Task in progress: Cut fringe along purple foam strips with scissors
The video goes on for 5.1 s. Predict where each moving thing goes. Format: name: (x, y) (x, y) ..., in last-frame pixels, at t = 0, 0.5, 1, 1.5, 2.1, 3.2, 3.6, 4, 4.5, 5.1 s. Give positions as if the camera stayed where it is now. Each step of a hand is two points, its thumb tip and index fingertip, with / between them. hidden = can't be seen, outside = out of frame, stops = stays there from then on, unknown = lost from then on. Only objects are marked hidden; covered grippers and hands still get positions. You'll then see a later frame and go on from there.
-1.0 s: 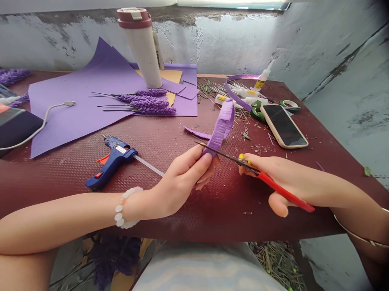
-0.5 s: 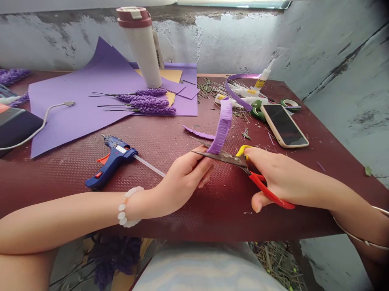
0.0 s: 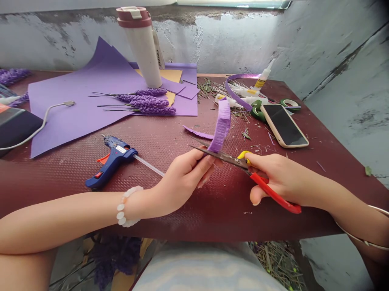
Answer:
red and yellow handled scissors: (248, 169) (253, 170) (252, 168) (245, 165) (246, 166) (249, 166) (251, 161) (253, 157) (244, 160) (243, 164)
long fringed purple foam strip: (223, 120) (224, 121) (223, 119) (222, 119) (222, 119) (214, 116) stops
short purple foam strip: hidden hidden hidden hidden hidden (213, 160) (221, 170) (213, 160) (209, 152) (211, 152)
left hand: (230, 150)/(205, 173) (230, 150)/(219, 172) (233, 150)/(217, 170) (227, 150)/(205, 171) (222, 151)/(210, 174) (232, 153)/(222, 170) (241, 174)/(223, 188) (227, 161)/(219, 173) (221, 156)/(215, 166) (239, 150)/(206, 168)
right hand: (231, 194)/(253, 175) (243, 196)/(266, 184) (241, 195)/(259, 183) (230, 202)/(249, 170) (231, 182)/(254, 174) (241, 186)/(261, 179) (241, 181)/(259, 176) (241, 180)/(252, 163) (231, 184)/(249, 163) (229, 191)/(245, 169)

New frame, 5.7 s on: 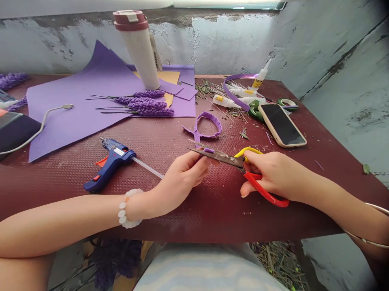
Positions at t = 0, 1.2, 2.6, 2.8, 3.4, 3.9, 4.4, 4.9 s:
red and yellow handled scissors: (242, 166) (247, 168) hidden hidden (242, 163) (245, 166) (251, 170) (251, 170)
short purple foam strip: (208, 152) (207, 156) (208, 158) (203, 150) (207, 149) (210, 149) (209, 159) (209, 160)
left hand: (234, 150)/(207, 170) (230, 148)/(218, 171) (226, 149)/(217, 172) (225, 144)/(212, 166) (225, 146)/(199, 174) (232, 147)/(215, 170) (231, 151)/(218, 175) (231, 152)/(221, 177)
right hand: (225, 187)/(253, 172) (236, 196)/(258, 182) unknown

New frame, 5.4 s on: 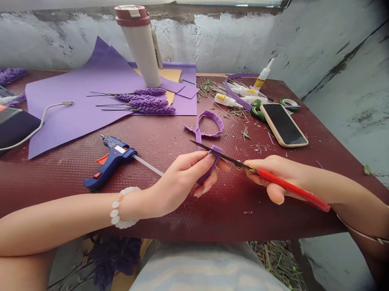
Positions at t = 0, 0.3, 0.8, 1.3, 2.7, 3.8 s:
red and yellow handled scissors: (253, 169) (249, 166) (245, 164) (246, 164) (251, 167) (244, 164)
short purple foam strip: (214, 158) (211, 147) (211, 147) (213, 147) (215, 154) (210, 144)
left hand: (236, 150)/(223, 175) (234, 146)/(216, 167) (236, 145)/(205, 170) (243, 147)/(213, 169) (240, 149)/(225, 170) (233, 143)/(206, 167)
right hand: (246, 202)/(266, 182) (243, 207)/(252, 177) (234, 205)/(249, 169) (230, 189)/(253, 170) (240, 191)/(261, 181) (235, 202)/(248, 169)

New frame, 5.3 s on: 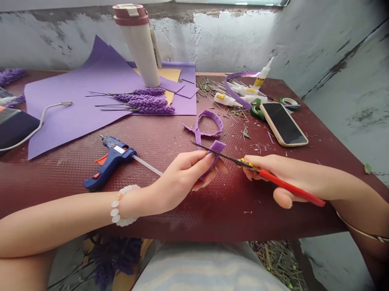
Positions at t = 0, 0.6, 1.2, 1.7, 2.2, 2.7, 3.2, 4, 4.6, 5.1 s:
red and yellow handled scissors: (254, 168) (251, 166) (251, 164) (248, 163) (247, 165) (253, 166) (253, 168) (253, 167) (251, 164) (247, 163)
short purple foam strip: (215, 154) (213, 150) (214, 146) (211, 141) (213, 145) (214, 147) (214, 148) (214, 147) (215, 145) (212, 142)
left hand: (240, 147)/(222, 177) (239, 147)/(221, 173) (239, 149)/(222, 169) (231, 143)/(203, 170) (238, 145)/(209, 171) (235, 147)/(221, 169) (236, 149)/(223, 173) (236, 149)/(224, 174) (238, 146)/(221, 169) (233, 142)/(203, 166)
right hand: (250, 204)/(260, 182) (242, 197)/(263, 181) (244, 197)/(256, 179) (240, 203)/(249, 172) (234, 197)/(253, 172) (245, 185)/(265, 179) (247, 200)/(258, 181) (242, 194)/(268, 178) (242, 197)/(253, 178) (237, 202)/(245, 167)

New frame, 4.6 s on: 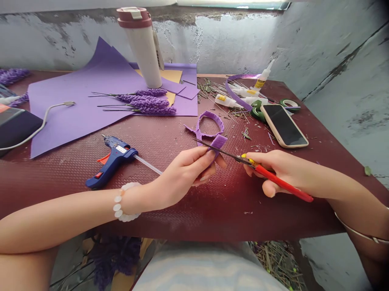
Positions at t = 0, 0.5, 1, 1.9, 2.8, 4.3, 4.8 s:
left hand: (239, 146)/(222, 169) (234, 143)/(205, 166) (231, 146)/(210, 169) (235, 147)/(206, 173) (222, 152)/(208, 173) (220, 155)/(206, 174) (226, 155)/(210, 172)
right hand: (243, 197)/(254, 179) (237, 202)/(246, 168) (232, 196)/(251, 169) (231, 181)/(256, 174) (233, 177)/(256, 171) (234, 175)/(259, 170) (234, 175)/(259, 171)

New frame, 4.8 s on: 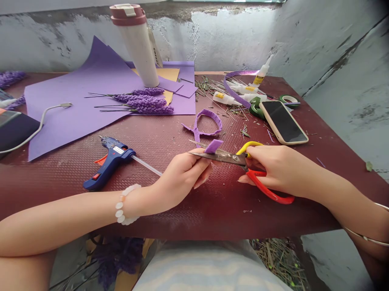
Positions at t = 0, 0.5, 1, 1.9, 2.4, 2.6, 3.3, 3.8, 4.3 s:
red and yellow handled scissors: (245, 163) (248, 166) (250, 165) (254, 142) (253, 152) (251, 163) stops
short purple foam strip: (213, 147) (215, 148) (211, 148) (223, 124) (218, 136) (213, 146) (215, 150) (210, 152) (210, 153)
left hand: (223, 153)/(207, 171) (223, 154)/(202, 177) (238, 157)/(208, 173) (222, 167)/(215, 165) (217, 142)/(207, 144) (229, 147)/(217, 159) (234, 153)/(213, 176) (234, 151)/(217, 169) (226, 151)/(216, 170)
right hand: (232, 174)/(257, 169) (232, 177)/(256, 171) (234, 182)/(256, 179) (237, 155)/(263, 161) (235, 170)/(256, 170) (233, 184)/(256, 178) (244, 188)/(262, 184) (245, 187)/(265, 178) (248, 187)/(267, 177)

